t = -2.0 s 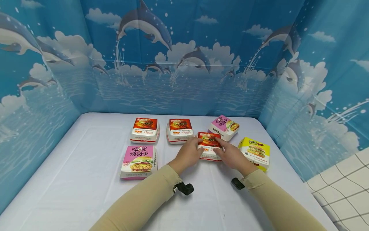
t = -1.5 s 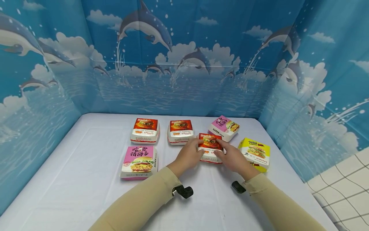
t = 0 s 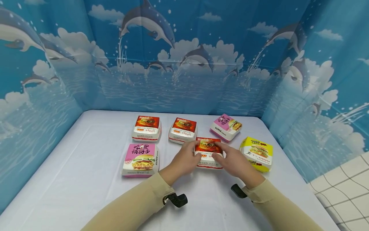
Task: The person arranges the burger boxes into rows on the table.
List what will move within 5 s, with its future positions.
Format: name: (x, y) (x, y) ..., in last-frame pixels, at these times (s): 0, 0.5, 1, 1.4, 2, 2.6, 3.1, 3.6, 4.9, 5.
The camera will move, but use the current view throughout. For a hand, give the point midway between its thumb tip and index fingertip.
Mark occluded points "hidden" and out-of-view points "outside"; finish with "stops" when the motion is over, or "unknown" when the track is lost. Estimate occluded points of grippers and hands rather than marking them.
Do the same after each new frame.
red and white burger box: (208, 153) (201, 158) (197, 155) (198, 154) (196, 153) (191, 156) (189, 159) stops
left hand: (206, 147) (199, 153) (195, 152) (196, 150) (195, 151) (190, 153) (188, 154) (186, 156) stops
right hand: (218, 149) (212, 154) (209, 152) (209, 151) (208, 150) (203, 153) (199, 156) (198, 157) stops

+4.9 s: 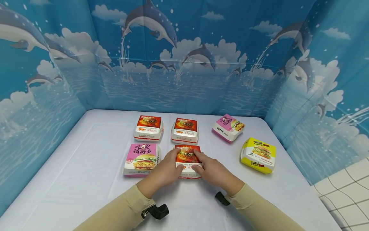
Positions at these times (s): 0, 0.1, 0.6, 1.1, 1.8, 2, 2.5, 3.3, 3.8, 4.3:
left hand: (187, 157) (187, 157) (187, 157) (187, 157) (187, 157) (187, 157) (187, 157) (191, 152) (203, 139) (219, 127)

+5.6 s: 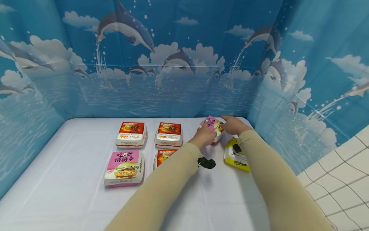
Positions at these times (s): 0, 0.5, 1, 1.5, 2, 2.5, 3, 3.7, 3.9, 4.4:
left hand: (216, 127) (216, 130) (216, 131) (215, 129) (213, 127) (210, 128) (207, 131) stops
right hand: (226, 121) (226, 126) (226, 126) (225, 126) (225, 127) (223, 131) (223, 134) stops

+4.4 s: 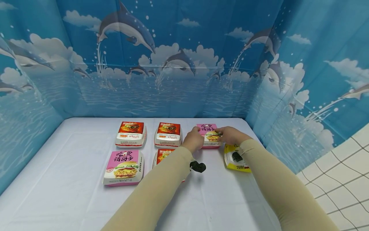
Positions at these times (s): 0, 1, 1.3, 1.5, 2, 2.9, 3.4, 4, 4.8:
left hand: (206, 133) (206, 133) (205, 133) (205, 133) (206, 133) (212, 131) (234, 136) (241, 145) (242, 150)
right hand: (222, 136) (222, 136) (223, 136) (223, 136) (222, 136) (229, 130) (245, 137) (250, 144) (252, 149)

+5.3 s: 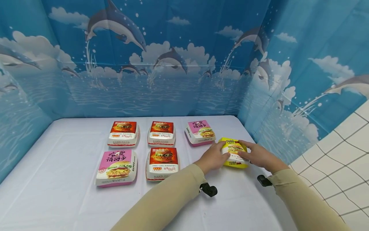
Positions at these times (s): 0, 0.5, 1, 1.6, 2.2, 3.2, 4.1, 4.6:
yellow burger box: (234, 153) (233, 153) (234, 153) (234, 153) (231, 154) (224, 160) (219, 162) (219, 162)
left hand: (234, 147) (234, 148) (234, 148) (234, 147) (230, 149) (221, 154) (216, 157) (216, 157)
right hand: (243, 147) (243, 148) (243, 148) (243, 147) (240, 148) (232, 155) (227, 157) (227, 157)

